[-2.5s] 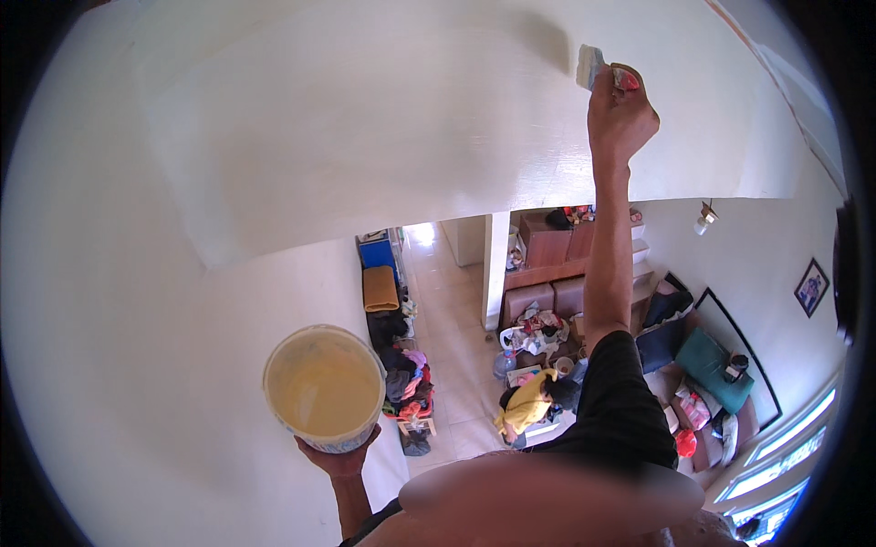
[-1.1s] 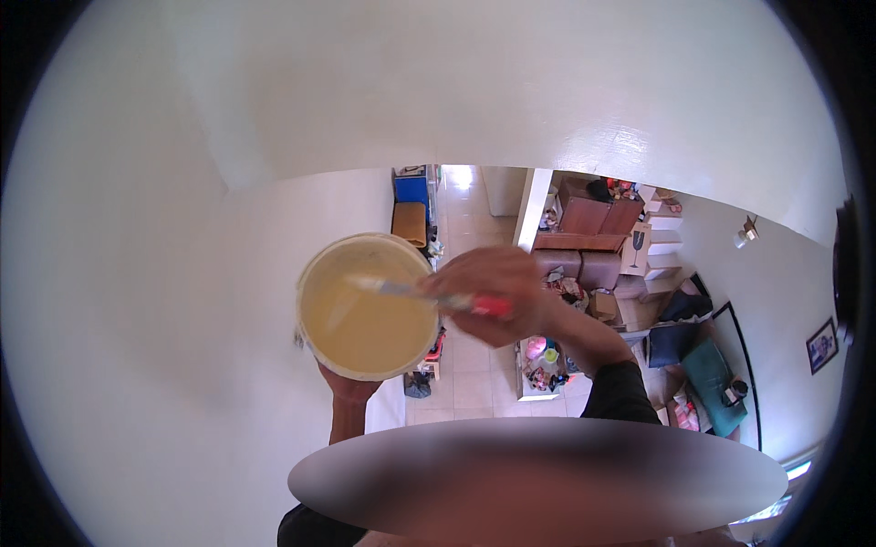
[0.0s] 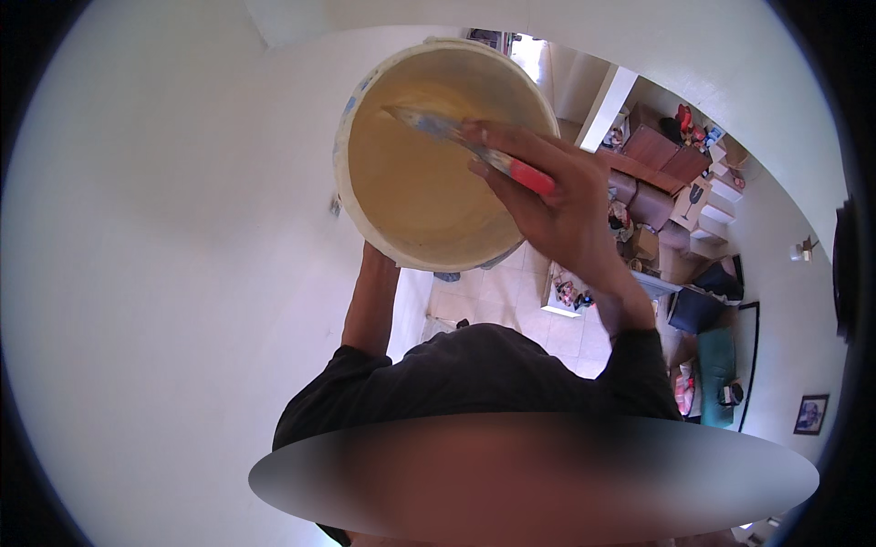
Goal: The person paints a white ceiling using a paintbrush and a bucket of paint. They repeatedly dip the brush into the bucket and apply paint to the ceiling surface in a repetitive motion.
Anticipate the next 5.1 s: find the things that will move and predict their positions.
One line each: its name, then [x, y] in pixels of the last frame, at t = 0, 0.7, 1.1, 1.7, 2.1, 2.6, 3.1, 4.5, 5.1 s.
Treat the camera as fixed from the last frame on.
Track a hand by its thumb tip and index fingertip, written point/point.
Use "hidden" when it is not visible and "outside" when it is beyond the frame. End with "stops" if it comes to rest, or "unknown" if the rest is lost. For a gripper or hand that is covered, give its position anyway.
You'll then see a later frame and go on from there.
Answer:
white paint bucket: [446, 155] [465, 184] [455, 178] [417, 185] [405, 187] [408, 187] [400, 187] [452, 186] [442, 170]
paintbrush with red-tipped handle: [468, 142] [432, 182] [501, 134] hidden hidden hidden hidden [475, 198] [491, 196]
left hand: [338, 176]/[388, 139] [371, 206]/[411, 181] [367, 206]/[415, 177] [348, 227]/[384, 193] [337, 229]/[379, 197] [340, 230]/[379, 197] [336, 230]/[378, 196] [363, 209]/[428, 184] [359, 213]/[409, 174]
right hand: [484, 170]/[476, 139] [445, 196]/[430, 175] [551, 120]/[531, 121] unknown

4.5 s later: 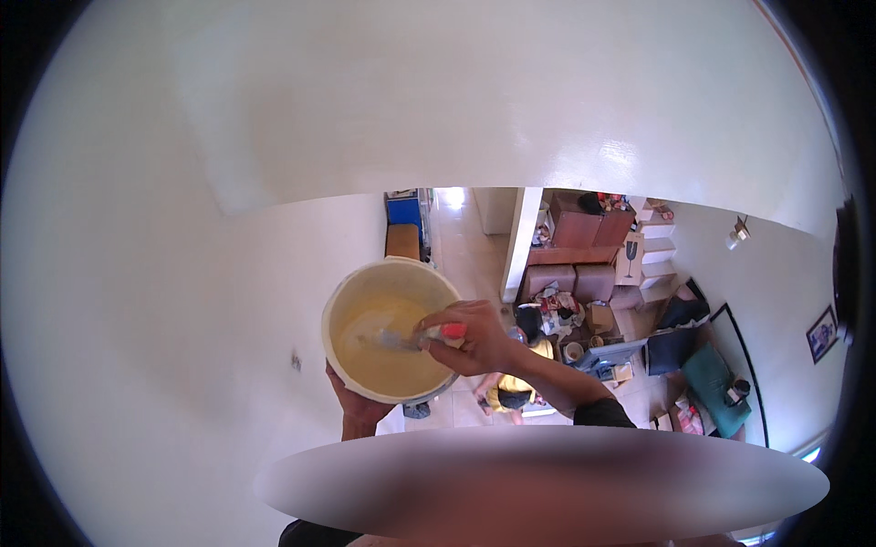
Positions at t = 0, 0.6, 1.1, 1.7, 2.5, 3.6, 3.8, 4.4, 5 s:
white paint bucket: [393, 331] [382, 319] [342, 332] [385, 307] [406, 339] [352, 346] [346, 346] [353, 343] [333, 345]
paintbrush with red-tipped handle: [408, 339] [415, 336] [613, 118] [478, 268] [374, 359] [260, 32] outside outside outside
left hand: [321, 363]/[373, 334] [319, 367]/[354, 327] [325, 353]/[358, 323] [320, 333]/[349, 304] [325, 354]/[361, 330] [301, 381]/[333, 351] [298, 377]/[333, 348] [307, 378]/[337, 350] [306, 376]/[335, 349]
right hand: [429, 346]/[422, 330] [447, 343]/[443, 326] [647, 131]/[638, 121] [515, 276]/[509, 248] [388, 367]/[370, 354] outside outside outside outside

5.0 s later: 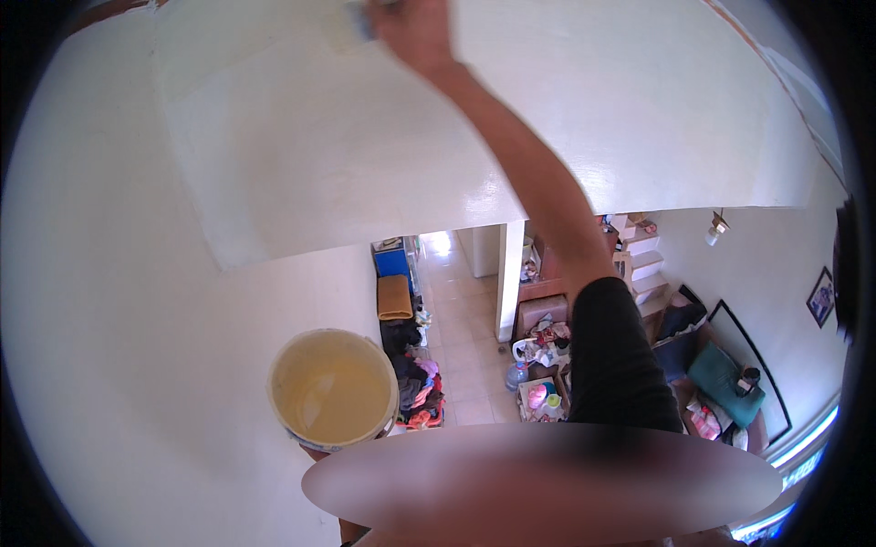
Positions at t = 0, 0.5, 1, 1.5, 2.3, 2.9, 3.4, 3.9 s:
white paint bucket: [333, 390] [339, 386] [335, 389] [350, 389] [383, 349] [392, 383] [394, 384] [360, 382]
paintbrush with red-tipped handle: [359, 21] [363, 20] [367, 19] [571, 62] [406, 346] [363, 360] [378, 353] outside
left hand: [308, 419]/[335, 393] [310, 419]/[336, 394] [312, 419]/[337, 395] [318, 417]/[340, 392] [294, 417]/[333, 369] [315, 410]/[345, 383] [326, 415]/[348, 386] [308, 420]/[333, 390]
right hand: [390, 5]/[392, 5] outside outside [613, 80]/[611, 66] [422, 348]/[419, 332] [376, 369]/[358, 360] [391, 345]/[382, 343] [602, 2]/[605, 4]

